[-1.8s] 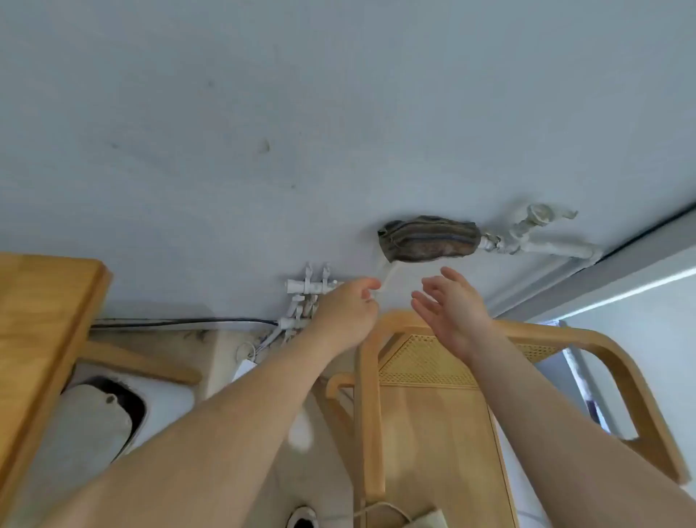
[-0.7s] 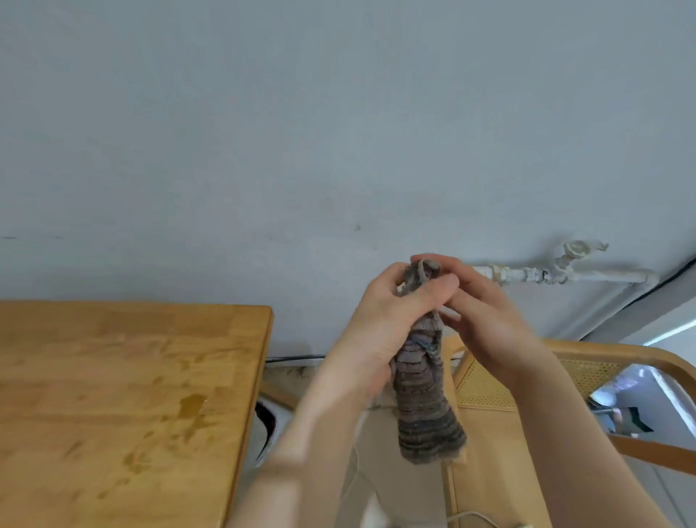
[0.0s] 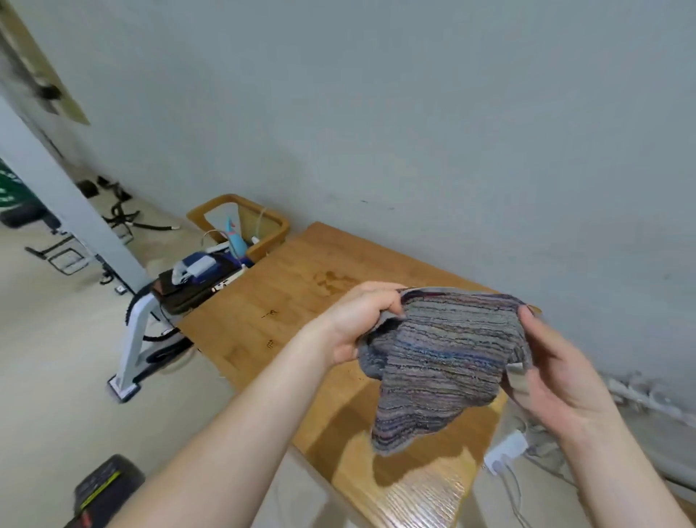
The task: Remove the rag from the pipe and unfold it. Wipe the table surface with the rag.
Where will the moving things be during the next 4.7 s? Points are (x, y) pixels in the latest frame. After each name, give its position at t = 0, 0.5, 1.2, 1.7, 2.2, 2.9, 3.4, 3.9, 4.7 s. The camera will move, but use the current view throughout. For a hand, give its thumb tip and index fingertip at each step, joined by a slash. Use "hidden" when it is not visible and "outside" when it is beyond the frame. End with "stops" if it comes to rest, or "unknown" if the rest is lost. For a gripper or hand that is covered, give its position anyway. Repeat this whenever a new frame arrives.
gray striped rag: (444, 359) (349, 305) (268, 270) (231, 265) (247, 308) (248, 312) (278, 288) (258, 319) (247, 319)
left hand: (397, 316)/(418, 310) (318, 260)/(322, 275) (262, 223)/(267, 241) (224, 253)/(198, 256) (244, 294)/(249, 294) (257, 274)/(269, 273) (258, 270)/(269, 274) (260, 281)/(269, 276) (260, 285)/(272, 275)
right hand: (510, 319)/(478, 305) (406, 267)/(394, 273) (285, 272)/(295, 281) (270, 290)/(261, 282) (227, 305)/(248, 299) (230, 308)/(248, 297) (261, 278)/(280, 272) (251, 310)/(273, 306) (245, 309)/(265, 307)

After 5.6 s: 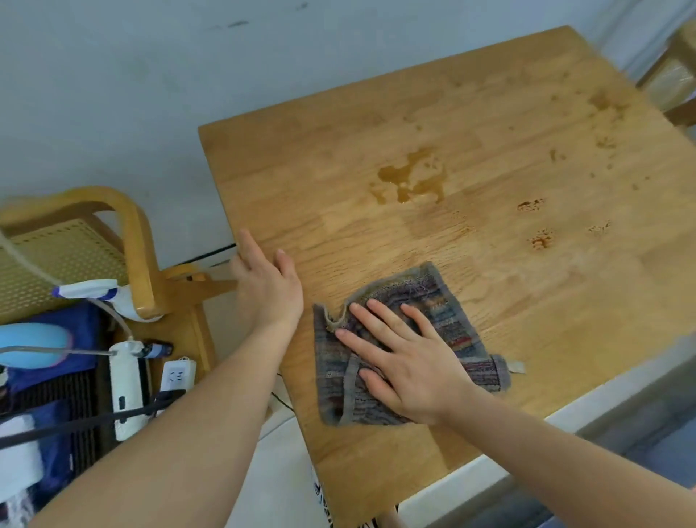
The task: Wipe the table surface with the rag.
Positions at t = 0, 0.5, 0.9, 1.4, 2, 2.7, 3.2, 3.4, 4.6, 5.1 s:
gray striped rag: (400, 348) (378, 331) (342, 212) (311, 191) (331, 186) (367, 182) (378, 188) (433, 159) (284, 149) (424, 134)
left hand: (280, 246)/(241, 226) (274, 250)/(241, 227) (276, 248)/(238, 224) (280, 248)/(248, 223) (280, 246)/(249, 220) (328, 220)/(298, 187) (327, 217)/(305, 202) (329, 212)/(305, 188) (327, 221)/(300, 201) (327, 219)/(300, 196)
right hand: (362, 368)/(344, 328) (334, 344)/(326, 304) (300, 207)/(301, 178) (276, 190)/(270, 164) (297, 184)/(294, 156) (330, 180)/(328, 153) (350, 189)/(345, 159) (415, 151)/(419, 124) (257, 158)/(238, 138) (390, 125)/(397, 102)

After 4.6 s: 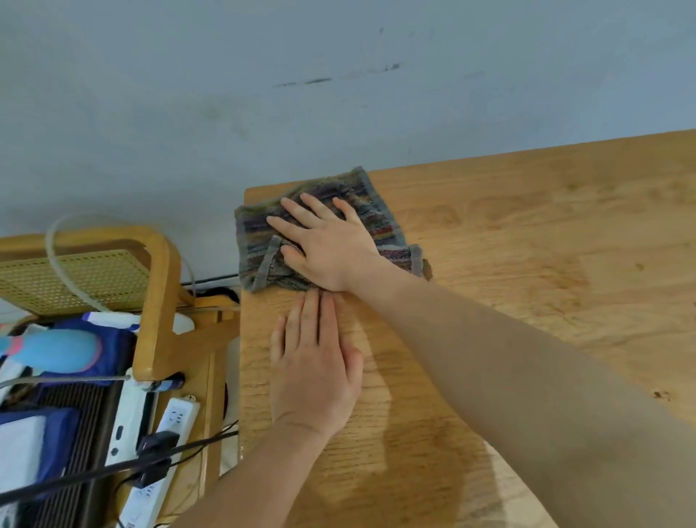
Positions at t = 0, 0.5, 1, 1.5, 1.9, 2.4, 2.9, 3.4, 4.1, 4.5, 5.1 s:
gray striped rag: (321, 234) (496, 251) (526, 320) (590, 385) (622, 352) (607, 391) (609, 470) (582, 392) (537, 274) (646, 511) (689, 462)
left hand: (343, 341)/(322, 301) (343, 340)/(322, 297) (342, 342)/(322, 298) (418, 364)/(405, 321) (446, 383)/(437, 336) (449, 384)/(434, 335) (455, 386)/(436, 333) (452, 383)/(433, 335) (449, 383)/(434, 337) (456, 385)/(439, 340) (556, 343)/(544, 298)
right hand: (285, 244)/(273, 214) (454, 233)/(471, 202) (482, 296)/(508, 261) (541, 366)/(564, 325) (589, 345)/(597, 299) (561, 377)/(561, 329) (563, 453)/(562, 397) (539, 387)/(530, 335) (502, 277)/(493, 239) outside/(571, 470) (637, 461)/(615, 400)

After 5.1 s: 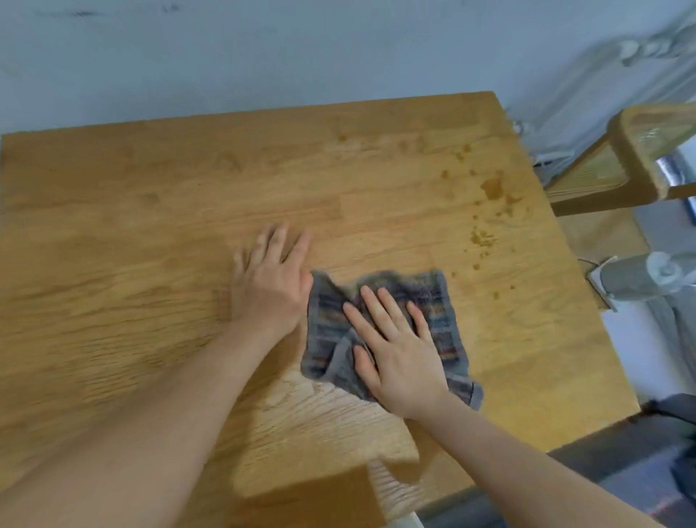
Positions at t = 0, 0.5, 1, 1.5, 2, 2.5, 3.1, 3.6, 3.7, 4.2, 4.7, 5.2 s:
gray striped rag: (386, 335) (403, 292) (373, 204) (349, 181) (357, 144) (390, 135) (368, 154) (383, 167) (390, 193) (428, 172) (440, 146) (459, 131)
left hand: (304, 263)/(303, 229) (307, 262)/(306, 233) (305, 258)/(303, 231) (298, 231)/(290, 206) (297, 230)/(282, 204) (298, 230)/(284, 206) (298, 234)/(290, 213) (297, 232)/(288, 213) (298, 234)/(293, 211) (398, 206)/(388, 165) (398, 202)/(387, 179) (399, 202)/(386, 181)
right hand: (355, 341)/(348, 301) (374, 296)/(369, 259) (344, 204)/(347, 174) (322, 172)/(322, 144) (324, 136)/(335, 111) (357, 120)/(364, 100) (341, 151)/(345, 125) (354, 163)/(355, 136) (363, 190)/(362, 161) (398, 165)/(397, 140) (416, 139)/(418, 113) (443, 113)/(447, 94)

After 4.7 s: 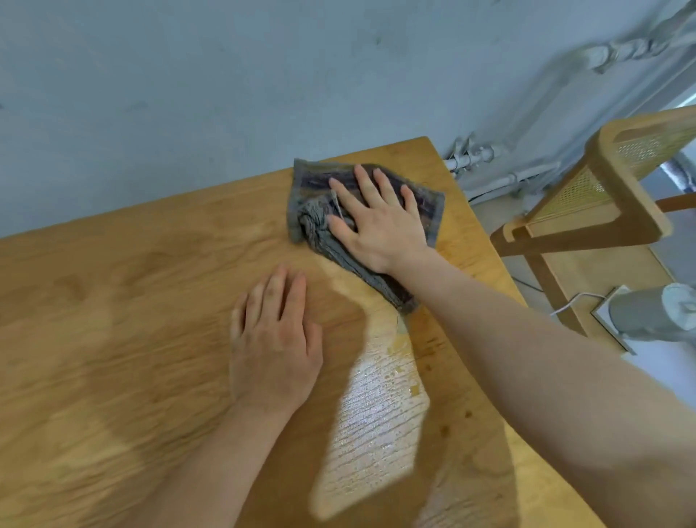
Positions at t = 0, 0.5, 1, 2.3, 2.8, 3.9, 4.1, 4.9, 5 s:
gray striped rag: (365, 220) (392, 194) (416, 228) (440, 376) (474, 323) outside (573, 491) (519, 419) (444, 472)
left hand: (304, 316)/(295, 278) (306, 315)/(295, 279) (307, 316)/(297, 277) (305, 319)/(297, 280) (327, 360)/(319, 314) (331, 458)/(331, 401) (333, 459)/(332, 399) (338, 471)/(333, 402) (335, 478)/(332, 409)
right hand: (330, 219)/(334, 182) (366, 178)/(373, 150) (391, 218)/(394, 184) (409, 375)/(421, 325) (456, 316)/(475, 280) (548, 521)/(584, 475) (560, 459)/(598, 430) (481, 406)/(507, 364) (401, 480)/(429, 420)

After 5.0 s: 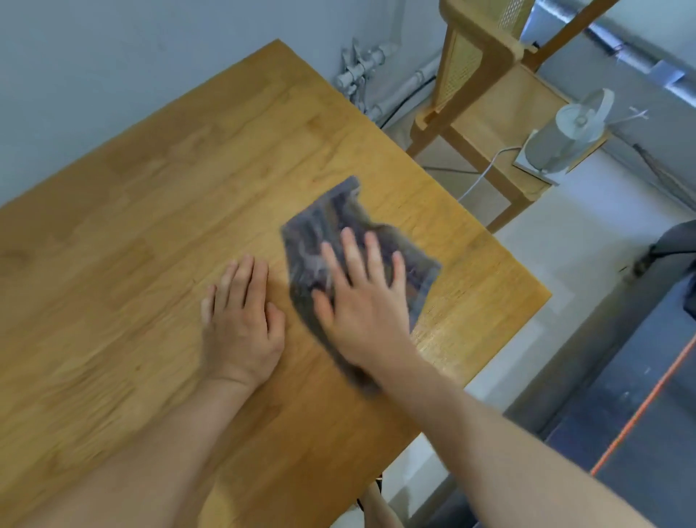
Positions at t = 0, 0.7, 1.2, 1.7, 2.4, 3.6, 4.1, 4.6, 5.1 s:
gray striped rag: (353, 278) (296, 460) (336, 423) (351, 416) outside outside outside outside outside
left hand: (270, 307)/(259, 269) (136, 452)/(158, 395) (126, 489)/(132, 431) (120, 491)/(129, 431) outside outside outside outside outside
right hand: (320, 292)/(333, 248) (250, 484)/(280, 482) (310, 465)/(334, 424) (347, 454)/(348, 398) outside outside outside outside outside

